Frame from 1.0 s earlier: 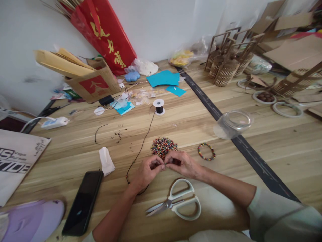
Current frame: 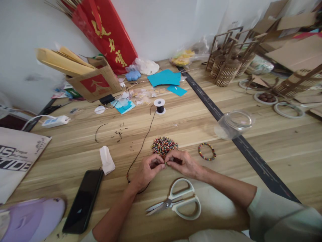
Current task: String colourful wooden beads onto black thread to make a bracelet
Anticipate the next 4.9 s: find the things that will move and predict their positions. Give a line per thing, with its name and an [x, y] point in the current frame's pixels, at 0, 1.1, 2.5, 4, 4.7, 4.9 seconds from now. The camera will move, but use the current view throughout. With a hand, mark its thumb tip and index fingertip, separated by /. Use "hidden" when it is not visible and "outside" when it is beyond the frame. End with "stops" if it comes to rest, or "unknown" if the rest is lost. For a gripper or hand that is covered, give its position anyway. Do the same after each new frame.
black thread: [133, 163] [134, 162] [141, 148] [134, 159] [132, 161] [131, 160]
small wooden bead: [166, 163] [166, 163] hidden hidden [126, 185] [126, 185]
small wooden bead: hidden hidden hidden [166, 155] [164, 165] [164, 165]
left hand: [165, 166]/[163, 165] [164, 167]/[164, 167] [151, 158]/[151, 161] [152, 163]/[154, 167] [166, 167]/[162, 168] [166, 167]/[162, 167]
right hand: [167, 163]/[166, 164] [167, 164]/[167, 166] [169, 154]/[171, 159] [167, 156]/[169, 161] [163, 171]/[165, 169] [164, 169]/[165, 169]

